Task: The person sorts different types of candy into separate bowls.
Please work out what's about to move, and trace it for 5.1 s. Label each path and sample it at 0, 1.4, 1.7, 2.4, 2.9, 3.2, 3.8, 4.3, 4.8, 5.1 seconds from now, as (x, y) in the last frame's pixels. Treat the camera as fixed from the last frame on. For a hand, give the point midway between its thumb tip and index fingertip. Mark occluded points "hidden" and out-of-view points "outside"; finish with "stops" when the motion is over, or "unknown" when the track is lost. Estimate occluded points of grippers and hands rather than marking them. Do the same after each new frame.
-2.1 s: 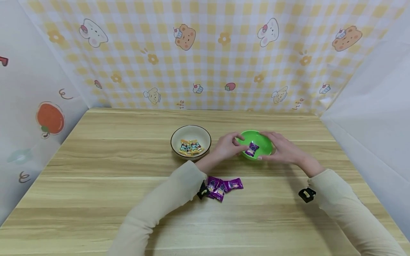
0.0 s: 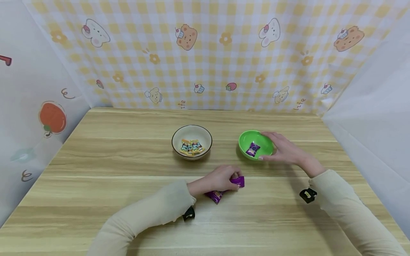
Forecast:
purple wrapped candy: (236, 183) (240, 157) (242, 149) (257, 149) stops
purple wrapped candy: (208, 193) (208, 193) (208, 193) (208, 193) (208, 193) (208, 193) (208, 193) (210, 184) stops
left hand: (238, 186) (243, 157) (245, 149) (250, 140) (238, 146) (231, 156) (208, 177) (211, 181) stops

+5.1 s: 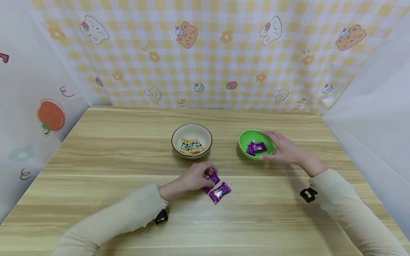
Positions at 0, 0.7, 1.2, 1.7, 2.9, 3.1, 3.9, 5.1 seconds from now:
purple wrapped candy: (211, 182) (218, 177) (233, 163) (243, 152) (251, 148) stops
left hand: (214, 180) (222, 174) (235, 160) (245, 148) (246, 140) (242, 141) (224, 168) (222, 188)

